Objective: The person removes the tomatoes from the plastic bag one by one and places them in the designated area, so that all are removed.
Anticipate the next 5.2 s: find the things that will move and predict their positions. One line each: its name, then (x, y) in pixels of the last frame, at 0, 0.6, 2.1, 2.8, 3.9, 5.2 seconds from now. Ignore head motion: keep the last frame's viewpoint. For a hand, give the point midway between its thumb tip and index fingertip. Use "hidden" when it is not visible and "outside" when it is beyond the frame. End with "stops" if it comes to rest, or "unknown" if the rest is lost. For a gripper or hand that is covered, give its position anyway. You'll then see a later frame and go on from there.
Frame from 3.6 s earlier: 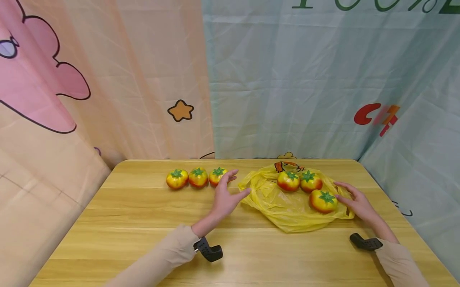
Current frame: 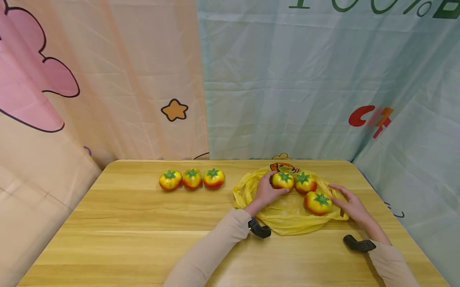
yellow-red tomato: (283, 181) (282, 179) (238, 190) (218, 195) stops
left hand: (282, 180) (281, 178) (235, 189) (216, 195) (212, 196) (207, 193)

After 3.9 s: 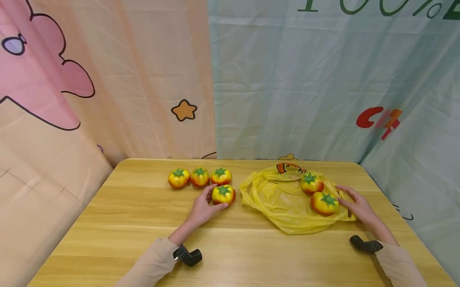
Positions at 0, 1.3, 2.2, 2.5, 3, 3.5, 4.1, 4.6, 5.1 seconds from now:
left hand: (220, 194) (214, 191) (251, 185) (265, 183) (285, 183) (304, 187) (319, 194) (323, 199) (323, 203)

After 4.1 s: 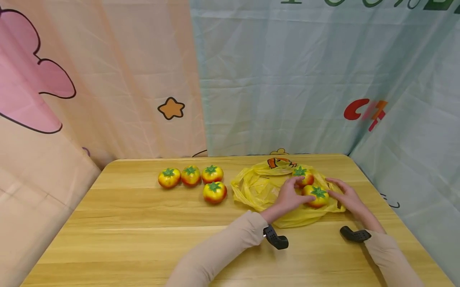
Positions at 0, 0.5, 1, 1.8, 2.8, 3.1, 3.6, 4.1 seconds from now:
yellow-red tomato: (316, 196) (316, 196) (316, 196) (315, 197) (307, 194) (302, 193) (283, 194) (256, 193)
left hand: (310, 188) (314, 193) (314, 196) (313, 197) (305, 194) (300, 194) (280, 195) (252, 193)

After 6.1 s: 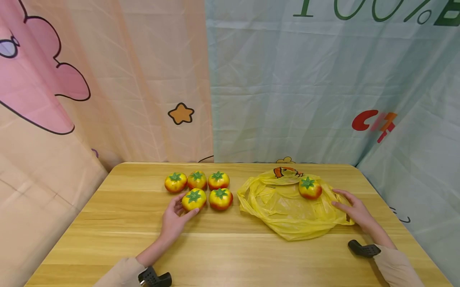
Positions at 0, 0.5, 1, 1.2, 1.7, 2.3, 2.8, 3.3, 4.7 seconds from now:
left hand: (189, 202) (188, 203) (190, 202) (190, 201) (190, 200) (194, 192) (216, 187) (243, 184) (299, 182)

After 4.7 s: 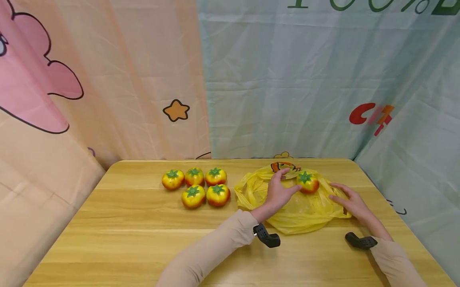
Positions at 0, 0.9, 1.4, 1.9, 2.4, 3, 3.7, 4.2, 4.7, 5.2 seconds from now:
yellow-red tomato: (308, 183) (308, 182) (307, 182) (307, 182) (307, 182) (305, 183) (303, 182) (292, 177) (286, 176) (267, 179)
left hand: (296, 177) (303, 180) (305, 180) (307, 181) (308, 181) (306, 182) (304, 181) (291, 177) (284, 176) (265, 178)

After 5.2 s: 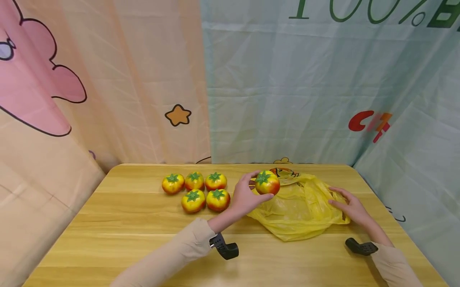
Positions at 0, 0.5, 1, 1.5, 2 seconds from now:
yellow-red tomato: (267, 183) (240, 182) (217, 186) (194, 188) (171, 193)
left hand: (266, 183) (238, 183) (215, 187) (190, 189) (167, 196)

